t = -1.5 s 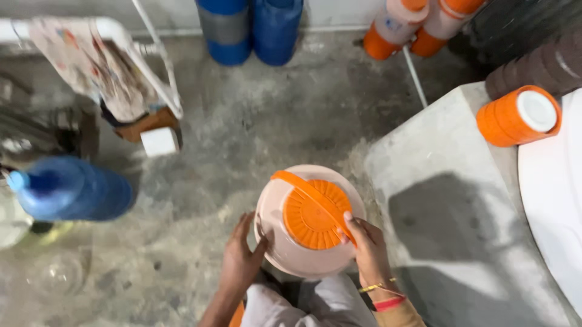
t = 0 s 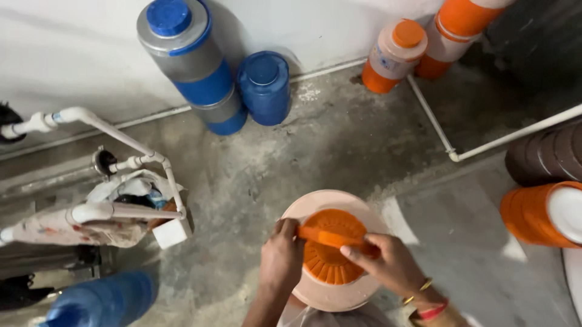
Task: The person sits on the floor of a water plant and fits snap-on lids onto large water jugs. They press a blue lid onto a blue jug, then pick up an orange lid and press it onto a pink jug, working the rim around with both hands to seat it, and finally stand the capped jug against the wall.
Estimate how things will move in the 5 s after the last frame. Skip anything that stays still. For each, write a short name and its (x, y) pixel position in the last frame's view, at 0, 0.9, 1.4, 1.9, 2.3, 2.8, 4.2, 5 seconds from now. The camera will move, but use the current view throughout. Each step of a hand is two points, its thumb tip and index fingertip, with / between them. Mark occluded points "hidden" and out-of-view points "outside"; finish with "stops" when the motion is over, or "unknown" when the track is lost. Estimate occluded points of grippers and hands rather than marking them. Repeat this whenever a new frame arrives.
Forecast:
pink water jug with orange lid and handle: (332, 250) (424, 89) (462, 32) outside outside outside outside outside
left hand: (302, 236)/(298, 224) (329, 121)/(319, 104) (360, 100)/(352, 91) (397, 65)/(392, 63) (425, 65)/(414, 60) (424, 65)/(410, 65) (416, 67)/(404, 63) (405, 35)/(381, 27)
right hand: (345, 246)/(367, 255) (403, 97)/(392, 119) (449, 43)/(439, 66) (477, 7)/(477, 23) outside outside (451, 17)/(457, 4) (422, 15)/(413, 6)

